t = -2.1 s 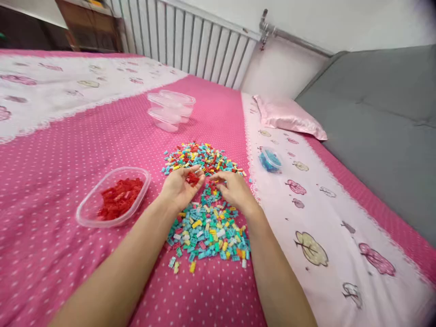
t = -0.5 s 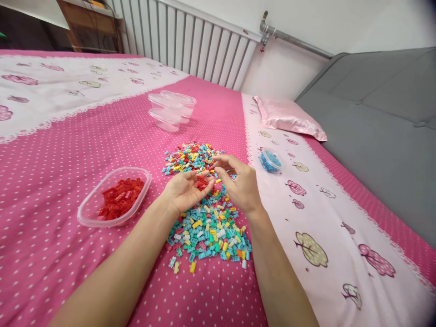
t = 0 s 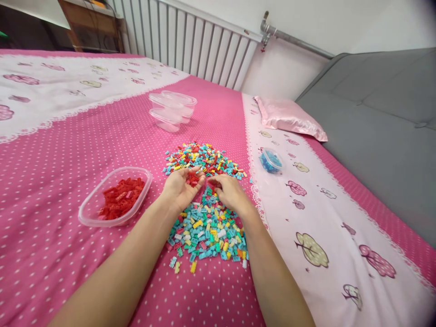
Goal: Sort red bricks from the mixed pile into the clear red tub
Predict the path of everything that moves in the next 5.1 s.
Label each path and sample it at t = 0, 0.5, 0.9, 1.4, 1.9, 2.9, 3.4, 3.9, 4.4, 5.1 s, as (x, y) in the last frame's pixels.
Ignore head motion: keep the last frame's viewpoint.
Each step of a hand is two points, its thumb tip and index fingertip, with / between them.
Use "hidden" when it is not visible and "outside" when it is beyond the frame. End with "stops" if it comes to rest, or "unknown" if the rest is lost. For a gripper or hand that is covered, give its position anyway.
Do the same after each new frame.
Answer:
handful of red bricks: (193, 180) (193, 180) (193, 179) (195, 181) (205, 185) (195, 180) stops
left hand: (193, 171)/(197, 166) (193, 171)/(197, 165) (192, 170)/(197, 166) (192, 171)/(197, 168) (202, 175)/(210, 172) (193, 172)/(200, 169) stops
right hand: (217, 189)/(207, 182) (217, 189)/(208, 180) (216, 193)/(211, 193) (222, 181)/(218, 179) (217, 174)/(212, 165) (232, 199)/(224, 199) (230, 209)/(227, 209) (223, 197)/(211, 192) (220, 199)/(214, 197) (218, 197)/(213, 195)

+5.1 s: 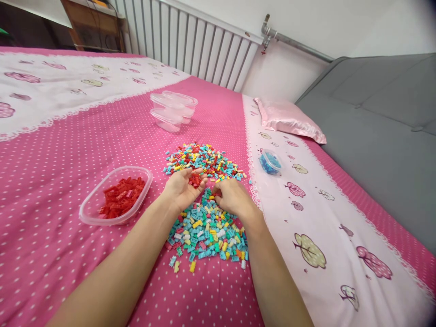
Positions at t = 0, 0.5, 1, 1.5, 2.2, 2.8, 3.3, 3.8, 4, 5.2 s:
handful of red bricks: (195, 181) (197, 182) (203, 186) (181, 171) hidden hidden hidden hidden hidden hidden
left hand: (193, 171)/(201, 168) (194, 172)/(202, 169) (202, 176)/(210, 172) (183, 162)/(185, 158) (74, 146)/(84, 147) (202, 170)/(197, 162) (206, 188)/(197, 173) (207, 190)/(202, 176) (207, 189)/(203, 177) (195, 183)/(197, 173)
right hand: (218, 197)/(213, 195) (221, 184)/(216, 183) (214, 178)/(205, 163) (220, 174)/(214, 165) (223, 176)/(220, 167) (241, 176)/(245, 167) (233, 183)/(238, 171) (225, 182)/(220, 174) (220, 182)/(213, 175) (232, 179)/(231, 164)

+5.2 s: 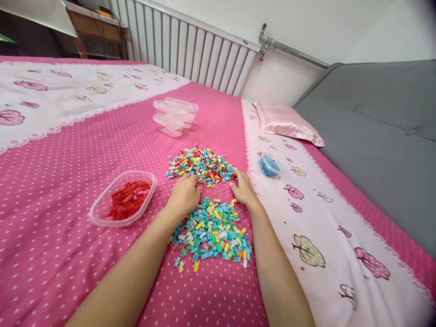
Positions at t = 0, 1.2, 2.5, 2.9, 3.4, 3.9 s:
left hand: (197, 186)/(199, 176) (198, 188)/(201, 180) (194, 171)/(203, 171) (196, 175)/(209, 177) (189, 172)/(201, 171) (188, 173)/(201, 172)
right hand: (233, 182)/(232, 168) (238, 183)/(233, 178) (231, 186)/(228, 183) (233, 174)/(230, 165) (222, 190)/(221, 181) (224, 187)/(219, 182)

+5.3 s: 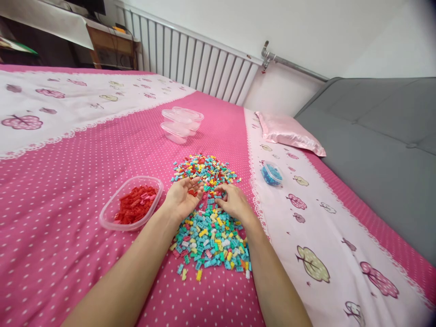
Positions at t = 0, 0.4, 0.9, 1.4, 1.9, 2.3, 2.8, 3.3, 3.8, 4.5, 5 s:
left hand: (192, 181)/(198, 176) (192, 181)/(197, 175) (191, 181)/(198, 177) (190, 180)/(198, 177) (195, 182)/(204, 179) (194, 183)/(199, 178) (187, 178)/(189, 179) (187, 178)/(189, 178) (192, 181)/(204, 178) (192, 179)/(191, 181) (191, 178)/(191, 181)
right hand: (216, 199)/(214, 191) (218, 198)/(215, 193) (221, 198)/(220, 194) (221, 198)/(222, 195) (225, 186)/(225, 185) (224, 186)/(218, 178) (222, 197)/(216, 195) (216, 194)/(208, 189) (219, 187)/(218, 185) (231, 191)/(228, 186) (228, 196)/(224, 192)

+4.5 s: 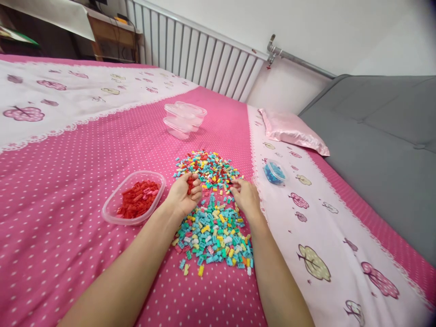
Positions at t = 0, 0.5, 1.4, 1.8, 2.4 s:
left hand: (194, 175)/(194, 177) (193, 174)/(194, 176) (194, 176)/(195, 176) (199, 178)/(207, 175) (202, 175)/(202, 181)
right hand: (233, 188)/(230, 183) (229, 193)/(226, 189) (233, 190)/(233, 188) (234, 179)/(236, 177) (230, 178)/(230, 173)

